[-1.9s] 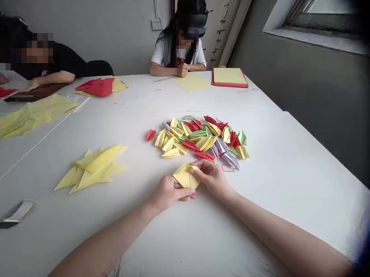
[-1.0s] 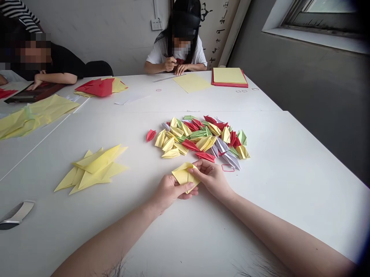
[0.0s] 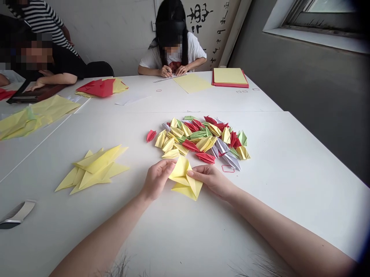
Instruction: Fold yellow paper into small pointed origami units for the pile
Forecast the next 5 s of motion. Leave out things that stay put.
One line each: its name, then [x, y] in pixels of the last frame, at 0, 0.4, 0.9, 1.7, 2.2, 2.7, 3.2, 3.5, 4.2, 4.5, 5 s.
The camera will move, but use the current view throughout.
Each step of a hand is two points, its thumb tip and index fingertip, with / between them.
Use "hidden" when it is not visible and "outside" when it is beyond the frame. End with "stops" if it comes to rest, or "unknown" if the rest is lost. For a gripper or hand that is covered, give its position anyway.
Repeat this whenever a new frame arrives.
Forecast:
partly folded yellow origami paper: [186, 178] [183, 186] [183, 189] [186, 190] [187, 191] [185, 190] [185, 191] [187, 190] [184, 191] stops
left hand: [174, 162]/[178, 163] [176, 166]/[181, 168] [176, 166]/[181, 169] [186, 175]/[186, 174] [185, 174]/[183, 179] [181, 168]/[181, 176] [179, 167]/[175, 177] [183, 171]/[178, 180] [171, 158]/[175, 164] [180, 168]/[176, 181] [178, 165]/[179, 176]
right hand: [188, 172]/[186, 181] [183, 180]/[185, 187] [182, 186]/[184, 188] [184, 185]/[187, 185] [184, 188]/[187, 189] [183, 184]/[187, 189] [184, 184]/[188, 190] [184, 185]/[191, 189] [183, 184]/[189, 191] [183, 184]/[189, 191] [185, 182]/[184, 191]

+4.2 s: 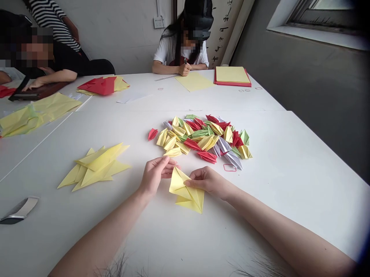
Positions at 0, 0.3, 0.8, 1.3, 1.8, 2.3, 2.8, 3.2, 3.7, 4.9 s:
partly folded yellow origami paper: [186, 189] [186, 190] [184, 189] [178, 177] [185, 168] [184, 169] [188, 178] [192, 183] [183, 178] [183, 181]
left hand: [172, 157]/[176, 163] [182, 167]/[177, 179] [180, 163]/[180, 175] [165, 154]/[177, 158] [188, 176]/[186, 181] [180, 170]/[184, 181] [179, 175]/[187, 168] [180, 178]/[193, 173] [185, 175]/[183, 172] [182, 170]/[176, 177]
right hand: [184, 183]/[190, 190] [184, 183]/[190, 189] [186, 181]/[185, 189] [185, 177]/[189, 181] [185, 173]/[190, 184] [186, 174]/[183, 188] [190, 171]/[192, 183] [192, 174]/[194, 192] [193, 170]/[189, 177] [184, 179]/[187, 185]

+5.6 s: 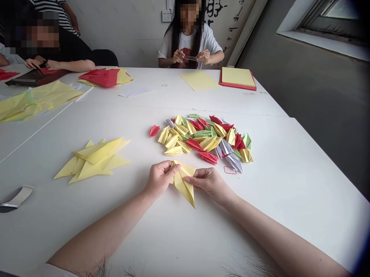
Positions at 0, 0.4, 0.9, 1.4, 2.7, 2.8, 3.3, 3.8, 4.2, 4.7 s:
partly folded yellow origami paper: [184, 181] [184, 182] [185, 181] [184, 180] [180, 169] [181, 170] [179, 170] [184, 176] [186, 176] [187, 178]
left hand: [180, 166]/[180, 173] [178, 163]/[174, 175] [180, 166]/[176, 175] [178, 163]/[172, 176] [179, 162]/[185, 167] [179, 162]/[185, 167] [182, 165]/[187, 165] [186, 171]/[189, 174] [177, 163]/[181, 176] [187, 175]/[180, 180]
right hand: [185, 180]/[187, 182] [184, 181]/[189, 185] [187, 174]/[190, 184] [185, 183]/[190, 182] [197, 174]/[185, 169] [197, 174]/[185, 168] [198, 174]/[184, 170] [190, 169]/[191, 175] [191, 170]/[194, 175] [190, 173]/[192, 177]

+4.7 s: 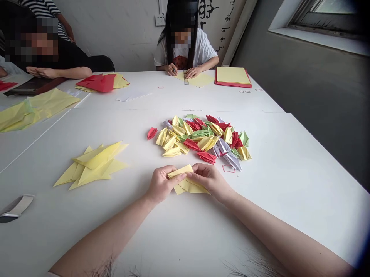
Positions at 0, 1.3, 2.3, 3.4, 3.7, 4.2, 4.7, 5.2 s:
partly folded yellow origami paper: [185, 179] [191, 181] [191, 179] [186, 180] [186, 180] [189, 176] [190, 175] [192, 182]
left hand: [185, 176]/[178, 182] [205, 224]/[189, 177] [208, 228]/[187, 177] [207, 239]/[195, 182] [207, 239]/[194, 181] [211, 231]/[192, 177] [212, 228]/[195, 176] [197, 220]/[200, 186]
right hand: [187, 174]/[190, 178] [194, 180]/[203, 191] [195, 185]/[202, 193] [196, 180]/[188, 178] [200, 181]/[191, 177] [205, 181]/[197, 175] [199, 182]/[191, 168] [203, 184]/[192, 174]

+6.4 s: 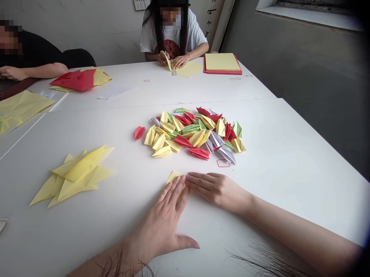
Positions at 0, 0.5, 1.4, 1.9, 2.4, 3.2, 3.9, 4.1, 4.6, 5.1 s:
partly folded yellow origami paper: [178, 182] [181, 182] [184, 183] [185, 186] [186, 184] [181, 187] [180, 189] [174, 184] [176, 190] [174, 182]
left hand: [202, 249]/[192, 187] [206, 254]/[190, 183] [205, 248]/[190, 184] [201, 252]/[193, 188] [188, 193]/[186, 186] [172, 171]/[177, 182] [181, 185]/[184, 171] [175, 178]/[180, 170] [176, 181]/[183, 180] [183, 188]/[185, 174]
right hand: [198, 190]/[185, 185] [200, 190]/[187, 178] [194, 207]/[193, 181] [198, 206]/[205, 177] [202, 204]/[211, 175] [190, 192]/[175, 177] [183, 184]/[173, 177] [190, 183]/[172, 174] [184, 191]/[175, 181] [180, 183]/[175, 178]

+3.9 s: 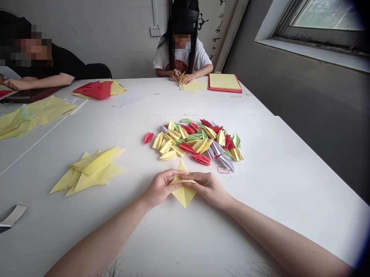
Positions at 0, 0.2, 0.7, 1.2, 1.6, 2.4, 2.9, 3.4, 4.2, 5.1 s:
partly folded yellow origami paper: [184, 187] [179, 182] [180, 187] [179, 181] [179, 180] [180, 180] [180, 181] [181, 181] [183, 179] [185, 183]
left hand: [185, 184]/[188, 173] [180, 177]/[184, 172] [181, 179]/[187, 180] [187, 185]/[189, 174] [190, 193]/[188, 179] [190, 189]/[189, 178] [191, 189]/[190, 177] [189, 183]/[188, 173] [191, 197]/[189, 178] [182, 169]/[184, 162]
right hand: [187, 182]/[178, 177] [193, 180]/[177, 173] [188, 188]/[180, 180] [184, 181]/[180, 178] [184, 180]/[180, 178] [185, 176]/[183, 180] [186, 176]/[185, 180] [186, 177]/[184, 179] [188, 174]/[186, 178] [187, 177]/[185, 183]

